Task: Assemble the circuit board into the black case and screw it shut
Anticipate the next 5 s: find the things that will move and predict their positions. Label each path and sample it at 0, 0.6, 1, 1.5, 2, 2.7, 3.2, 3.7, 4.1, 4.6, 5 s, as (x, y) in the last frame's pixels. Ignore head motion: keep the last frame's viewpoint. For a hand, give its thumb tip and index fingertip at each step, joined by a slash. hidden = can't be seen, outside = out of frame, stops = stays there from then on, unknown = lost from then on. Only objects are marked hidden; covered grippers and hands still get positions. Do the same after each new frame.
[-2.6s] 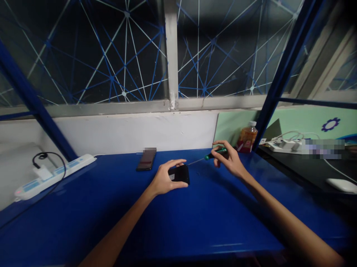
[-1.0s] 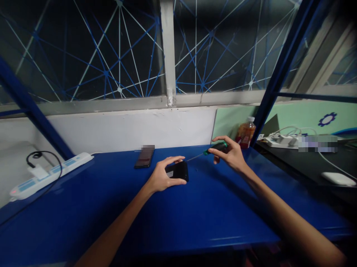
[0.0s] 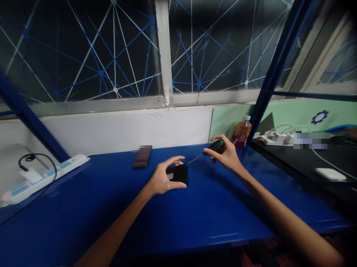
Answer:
black rectangular case: (176, 175) (171, 182) (170, 182) (170, 183) (170, 183) (170, 183) (170, 183) (172, 182) (172, 182) (172, 168) (173, 167)
left hand: (187, 185)/(185, 158) (187, 194)/(191, 166) (188, 193)/(191, 167) (188, 178)/(187, 174) (189, 178)/(189, 179) (188, 174)/(190, 175) (188, 173)/(190, 178) (186, 193)/(185, 168) (187, 193)/(188, 169) (181, 173)/(179, 154) (180, 173)/(180, 155)
right hand: (206, 150)/(212, 141) (208, 150)/(211, 145) (207, 151)/(210, 146) (204, 152)/(211, 145) (202, 154)/(209, 147) (204, 152)/(211, 147) (204, 153)/(211, 147) (205, 152)/(212, 146) (205, 152)/(212, 146) (212, 148)/(220, 142) (212, 148)/(220, 143)

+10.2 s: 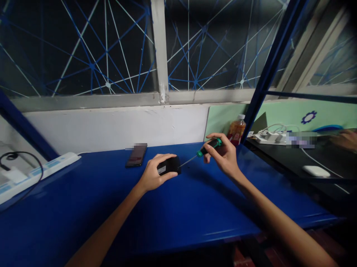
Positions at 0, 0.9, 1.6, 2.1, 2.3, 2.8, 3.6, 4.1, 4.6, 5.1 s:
black rectangular case: (168, 168) (167, 167) (168, 167) (168, 166) (167, 166) (166, 173) (162, 178) stops
left hand: (177, 173)/(177, 157) (176, 172)/(177, 156) (176, 172)/(177, 156) (177, 171)/(178, 156) (176, 171)/(177, 156) (178, 179)/(180, 163) (179, 184)/(181, 169) (181, 175)/(182, 175) (182, 173)/(183, 174) (182, 174)/(185, 173)
right hand: (207, 146)/(210, 138) (204, 149)/(208, 140) (204, 150)/(207, 140) (205, 153)/(209, 141) (202, 154)/(209, 145) (208, 144)/(215, 143) (203, 151)/(208, 149) (199, 154)/(206, 151) (199, 154)/(206, 150) (200, 151)/(207, 149)

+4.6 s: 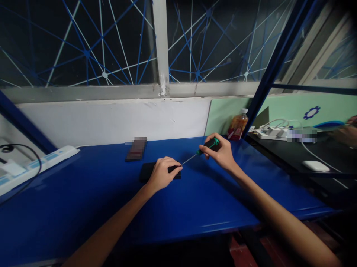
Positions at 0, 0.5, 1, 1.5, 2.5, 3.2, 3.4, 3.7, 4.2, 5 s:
black rectangular case: (162, 172) (162, 172) (162, 172) (162, 172) (165, 170) (161, 173) (164, 174) (165, 173) (160, 174) (167, 167)
left hand: (183, 167)/(183, 168) (182, 168)/(186, 167) (185, 168)/(185, 164) (183, 165)/(184, 165) (176, 178)/(180, 159) (173, 165)/(171, 158) (164, 162)/(162, 157) (150, 169)/(172, 161) (160, 186)/(164, 165) (177, 176)/(179, 151)
right hand: (200, 148)/(207, 144) (202, 145)/(209, 142) (202, 146)/(209, 143) (203, 144)/(210, 142) (204, 144)/(211, 142) (204, 145)/(211, 142) (204, 146)/(211, 143) (204, 145)/(212, 142) (203, 145)/(210, 143) (205, 143)/(213, 140)

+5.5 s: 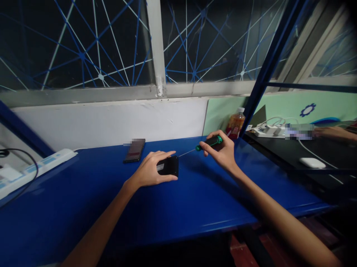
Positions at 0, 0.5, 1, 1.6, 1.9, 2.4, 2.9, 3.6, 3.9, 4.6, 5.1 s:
right hand: (201, 144)/(208, 140) (205, 141)/(210, 131) (206, 142)/(211, 131) (202, 143)/(207, 133) (203, 144)/(208, 130) (202, 145)/(207, 132) (205, 141)/(206, 136) (204, 142)/(207, 133) (204, 143)/(206, 133) (202, 144)/(206, 137) (201, 144)/(206, 139)

